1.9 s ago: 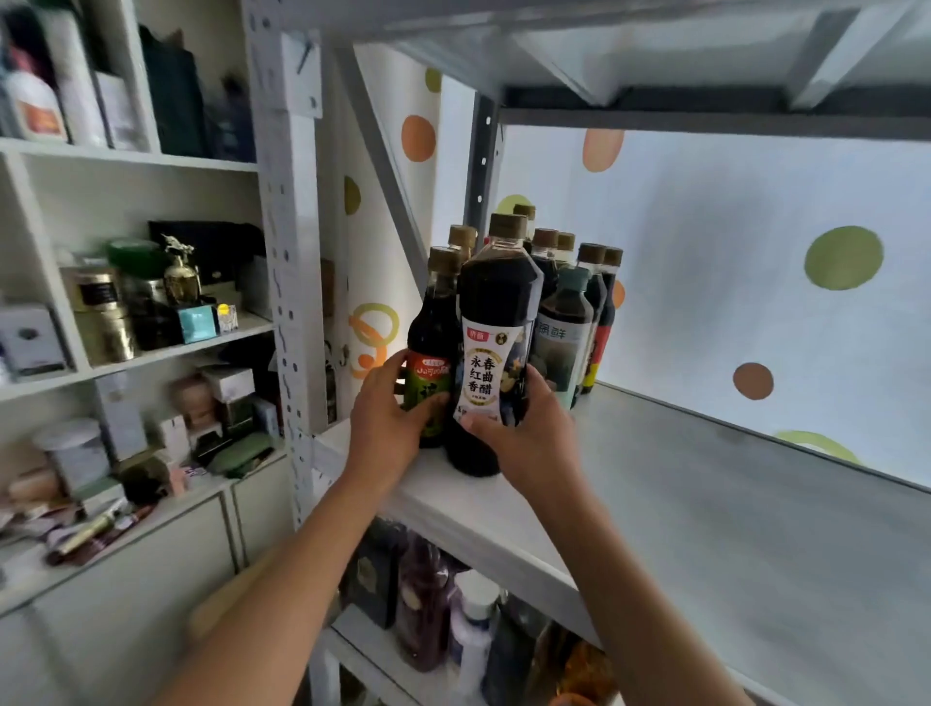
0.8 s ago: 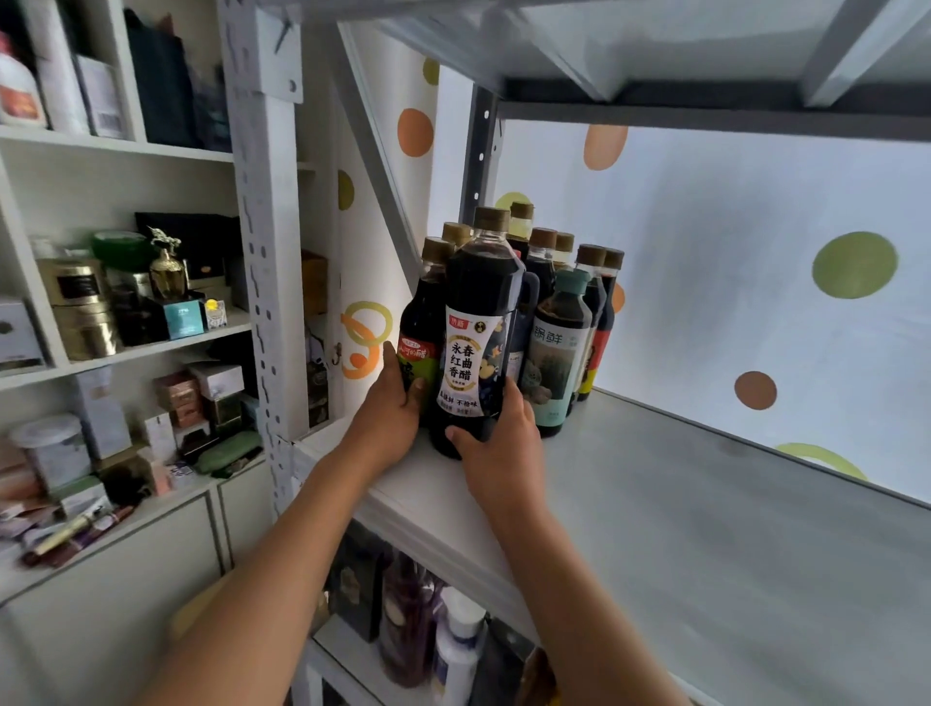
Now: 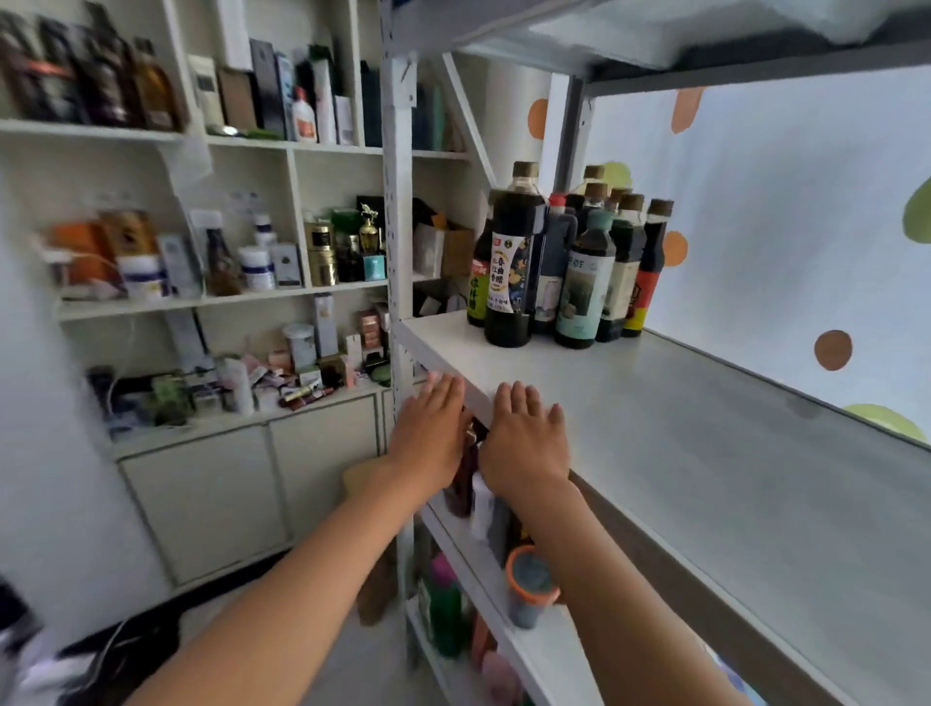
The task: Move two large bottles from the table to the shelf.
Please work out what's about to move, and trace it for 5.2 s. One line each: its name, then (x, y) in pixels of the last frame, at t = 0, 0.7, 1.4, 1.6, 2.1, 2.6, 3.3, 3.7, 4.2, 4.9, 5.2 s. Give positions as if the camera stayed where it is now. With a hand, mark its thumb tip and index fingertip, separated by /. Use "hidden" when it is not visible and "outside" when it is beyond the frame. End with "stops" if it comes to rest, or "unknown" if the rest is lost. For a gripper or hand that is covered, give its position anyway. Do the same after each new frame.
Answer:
left hand: (465, 412)/(455, 368) outside unknown
right hand: (486, 422)/(507, 377) outside unknown

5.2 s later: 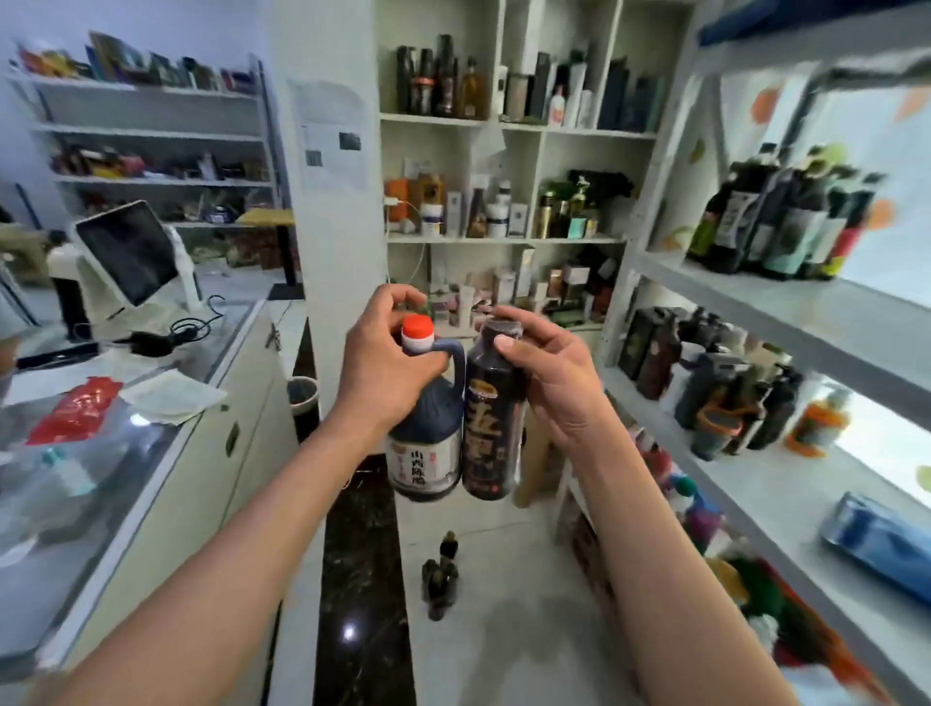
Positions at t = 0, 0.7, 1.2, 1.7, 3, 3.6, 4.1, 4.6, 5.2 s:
vinegar jug with red cap and handle: (426, 413) (680, 314) (652, 243) (669, 201) (694, 208) (693, 204) (691, 208) (702, 213) (702, 213)
dark bottle with gray cap and bronze lettering: (495, 412) (730, 328) (694, 253) (729, 215) (762, 227) (766, 225) (766, 225) (777, 229) (777, 229)
left hand: (451, 356)/(428, 305) (706, 271)/(694, 234) (680, 212)/(673, 186) (695, 174)/(693, 150) (704, 241)/(676, 216) (703, 239)/(672, 217) (692, 251)/(664, 229) (703, 300)/(704, 281) (580, 335)/(569, 304)
right hand: (493, 346)/(492, 313) (743, 271)/(745, 251) (709, 209)/(712, 197) (753, 176)/(759, 168) (755, 235)/(772, 233) (758, 240)/(779, 236) (751, 266)/(795, 250) (723, 288)/(738, 269) (594, 332)/(592, 305)

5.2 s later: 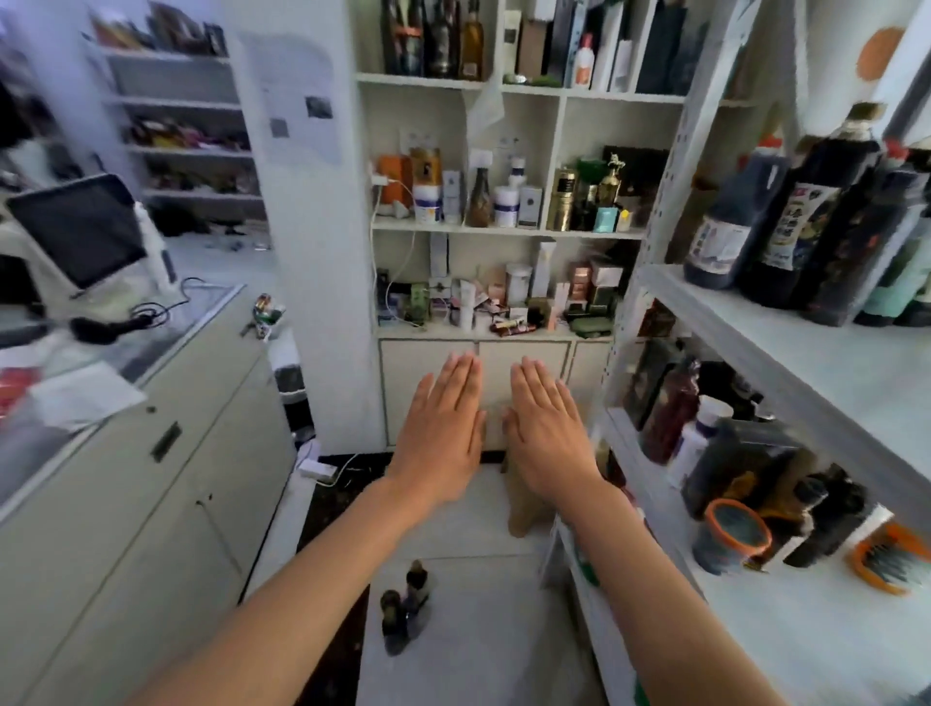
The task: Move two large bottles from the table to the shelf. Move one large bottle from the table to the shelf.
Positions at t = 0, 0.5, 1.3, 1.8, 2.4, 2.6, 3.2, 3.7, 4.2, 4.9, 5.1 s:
dark sesame oil bottle with red label: hidden outside outside outside outside outside outside outside (85, 542) (571, 368) (613, 334)
left hand: (484, 404)/(474, 354) outside outside outside outside outside outside outside (42, 644)/(29, 528) (568, 440)/(535, 345) (615, 396)/(590, 337)
right hand: (509, 401)/(520, 355) outside outside outside outside outside outside outside (33, 484)/(76, 469) (591, 299)/(608, 301) (630, 264)/(648, 270)

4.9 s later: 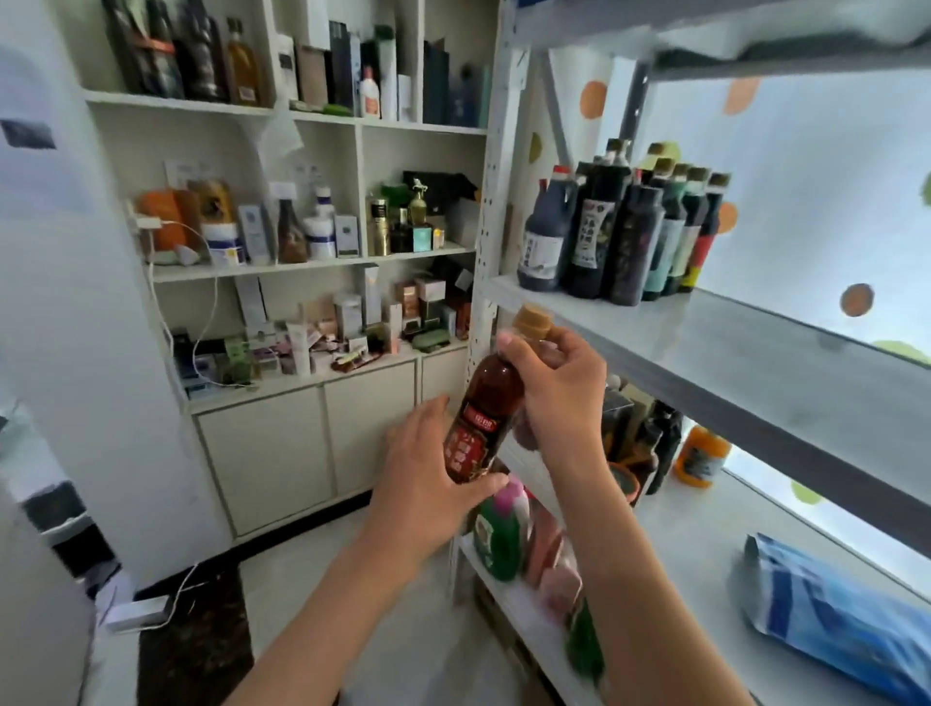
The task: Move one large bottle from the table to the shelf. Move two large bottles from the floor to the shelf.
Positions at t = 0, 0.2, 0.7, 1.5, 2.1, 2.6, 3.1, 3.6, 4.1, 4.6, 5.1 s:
dark sesame oil bottle with red label: (490, 400) (509, 356) (549, 246) (577, 230) stops
left hand: (511, 473)/(445, 386) (528, 414)/(485, 362) (554, 293)/(535, 275) (587, 259)/(561, 239) (586, 275)/(552, 250) (572, 310)/(559, 291) (506, 355)/(501, 322) (350, 366)/(338, 330) (193, 386)/(175, 351) (195, 403)/(176, 369) (204, 533)/(184, 515)
right hand: (502, 333)/(516, 330) (515, 290)/(529, 292) (572, 220)/(570, 224) (626, 314)/(618, 318) (621, 312)/(620, 321) (598, 335)/(600, 322) (524, 346)/(523, 313) (382, 370)/(373, 337) (221, 393)/(211, 359) (219, 402)/(209, 377) (235, 516)/(226, 503)

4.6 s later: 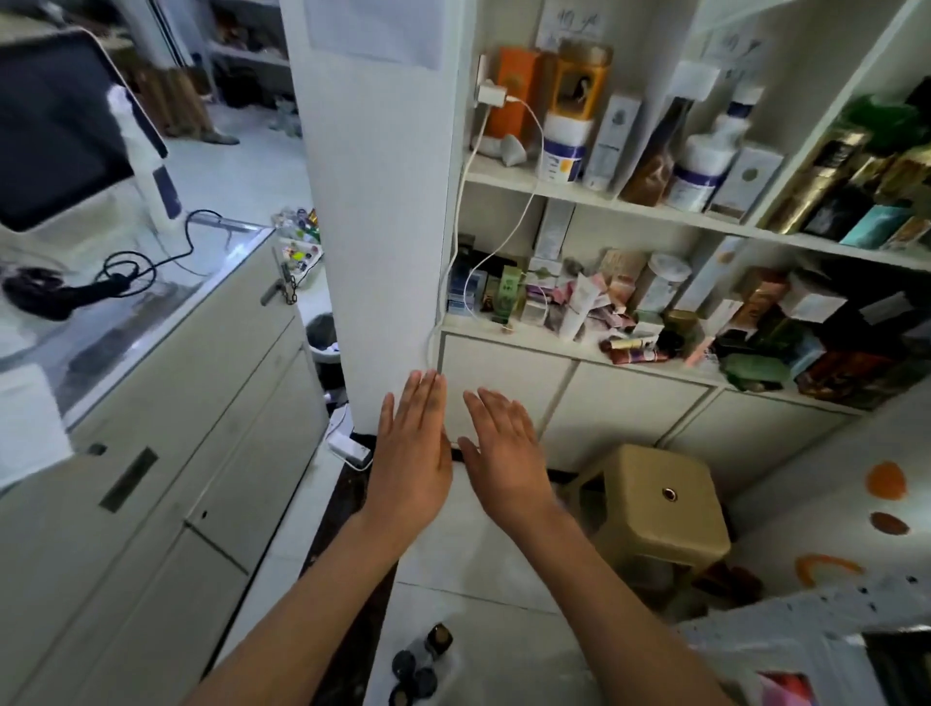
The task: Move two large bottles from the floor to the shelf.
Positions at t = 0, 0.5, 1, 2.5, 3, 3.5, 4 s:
amber oil bottle with red label: (402, 696) (402, 696) (402, 696) (422, 653) (494, 546) (815, 623) hidden
dark bottle with black cap and barcode: (425, 681) (425, 681) (425, 681) (459, 642) (549, 537) outside hidden
left hand: (438, 431)/(436, 372) (390, 538)/(382, 498) (398, 663)/(396, 647) (416, 667)/(419, 643) (509, 502)/(488, 459) (920, 482)/(921, 418) unknown
right hand: (466, 436)/(470, 390) (425, 534)/(425, 506) (416, 647)/(413, 629) (444, 658)/(471, 625) (542, 520)/(587, 490) outside unknown

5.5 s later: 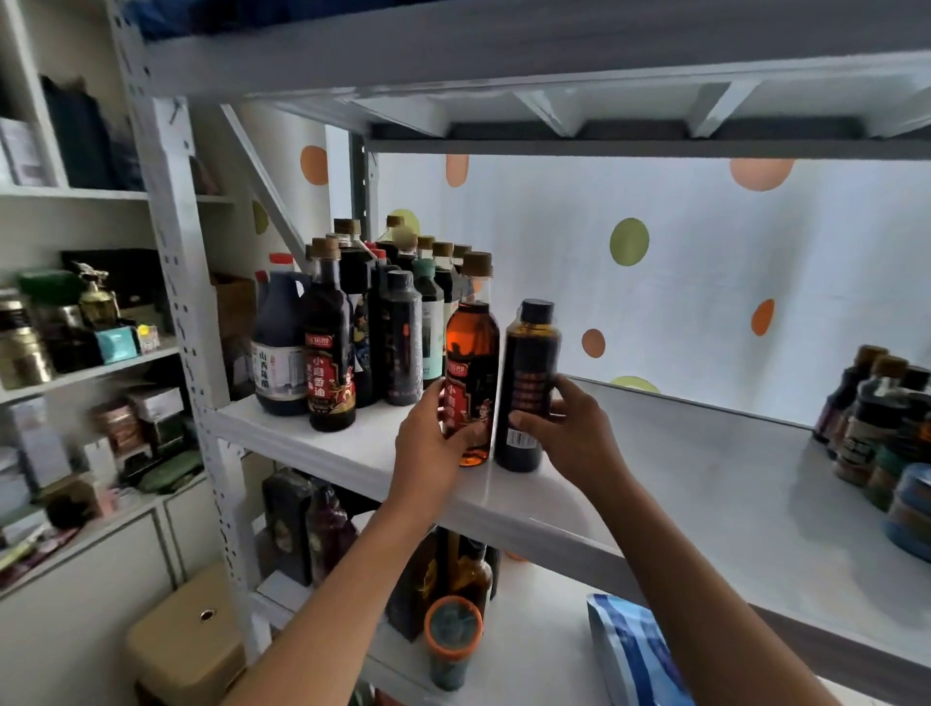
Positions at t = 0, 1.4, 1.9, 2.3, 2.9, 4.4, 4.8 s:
amber oil bottle with red label: (470, 364) (486, 302) (488, 291) stops
dark bottle with black cap and barcode: (527, 387) (542, 346) (511, 339) (468, 330) (463, 325) stops
left hand: (488, 421)/(468, 383) (479, 357)/(470, 349) (448, 409)/(446, 424) (429, 420)/(430, 412) (428, 417)/(424, 409) stops
right hand: (512, 418)/(527, 379) (528, 369)/(548, 342) (502, 360)/(520, 358) (457, 348)/(471, 345) (460, 348)/(475, 340) (460, 368)/(485, 350) (466, 368)/(487, 356)

